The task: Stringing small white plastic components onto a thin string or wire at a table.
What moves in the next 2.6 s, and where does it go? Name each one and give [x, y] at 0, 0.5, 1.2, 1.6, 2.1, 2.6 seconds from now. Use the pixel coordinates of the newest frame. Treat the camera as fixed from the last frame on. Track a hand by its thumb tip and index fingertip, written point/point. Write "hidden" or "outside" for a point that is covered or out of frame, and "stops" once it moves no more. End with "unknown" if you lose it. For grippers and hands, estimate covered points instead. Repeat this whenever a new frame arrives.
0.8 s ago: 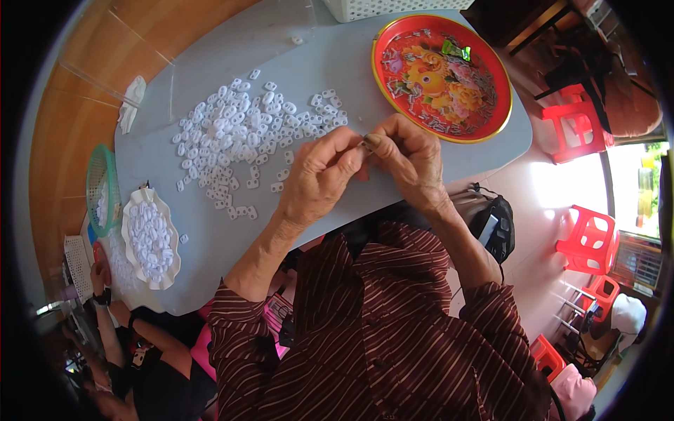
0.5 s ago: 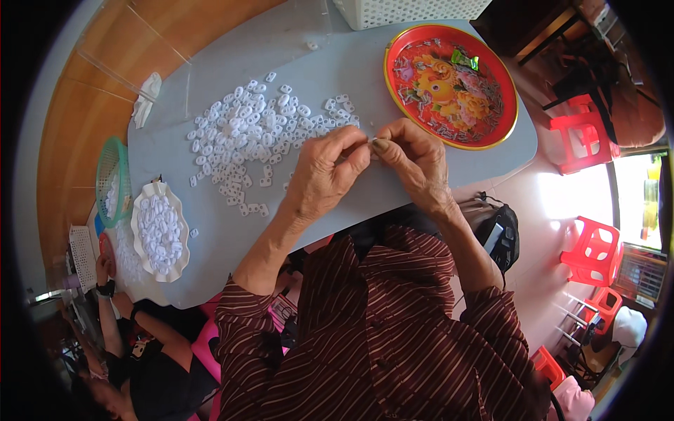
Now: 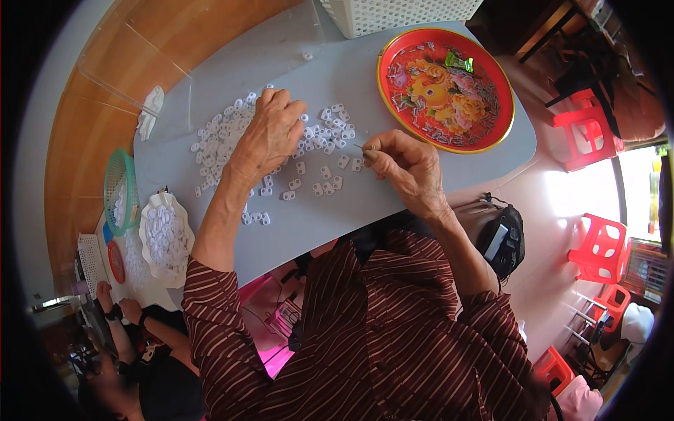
small white plastic component: hidden [347, 140] [357, 142] [358, 142] [361, 140] [367, 145]
left hand: [296, 124]/[299, 117] [339, 134]/[342, 134] [350, 134]/[348, 134] [352, 134]/[347, 134] [354, 131]/[350, 130] [359, 135]/[358, 132]
right hand: [368, 155]/[368, 152] [368, 161]/[365, 143] [371, 160]/[371, 135] stops

